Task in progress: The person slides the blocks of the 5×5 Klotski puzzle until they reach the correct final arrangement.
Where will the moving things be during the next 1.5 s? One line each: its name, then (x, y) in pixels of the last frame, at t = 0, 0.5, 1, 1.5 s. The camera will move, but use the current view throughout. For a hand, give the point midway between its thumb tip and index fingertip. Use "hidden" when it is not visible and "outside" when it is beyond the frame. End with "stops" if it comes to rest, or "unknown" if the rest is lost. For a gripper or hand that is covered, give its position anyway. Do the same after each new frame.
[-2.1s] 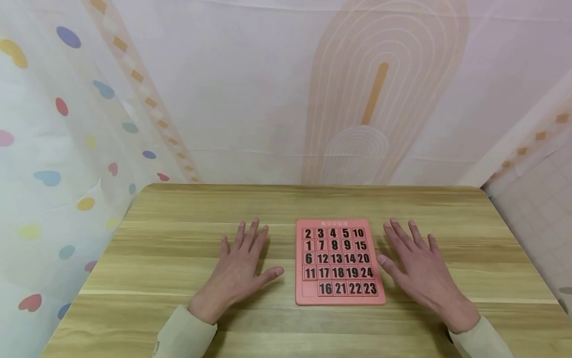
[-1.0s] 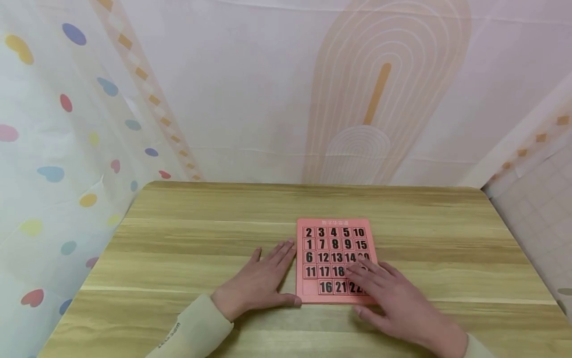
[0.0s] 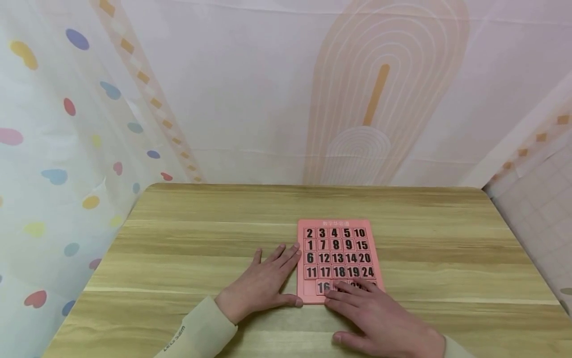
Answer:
pink number 16 tile: (324, 288) (316, 288) (312, 289) (311, 289)

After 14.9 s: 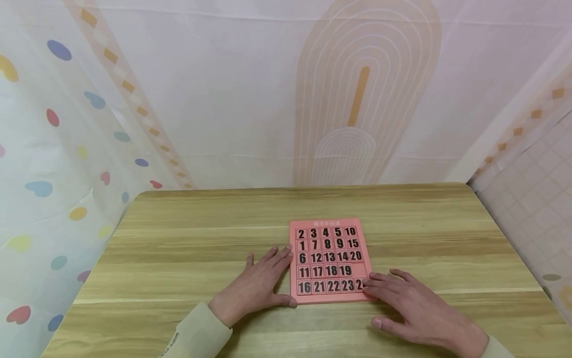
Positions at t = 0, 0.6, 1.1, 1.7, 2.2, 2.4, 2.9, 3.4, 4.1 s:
pink number 20 tile: (356, 256) (356, 256) (356, 256) (357, 262) (357, 266) stops
right hand: (352, 302) (348, 274) (346, 270) (347, 277) (348, 282) (349, 283) (349, 285) (346, 267) (341, 259)

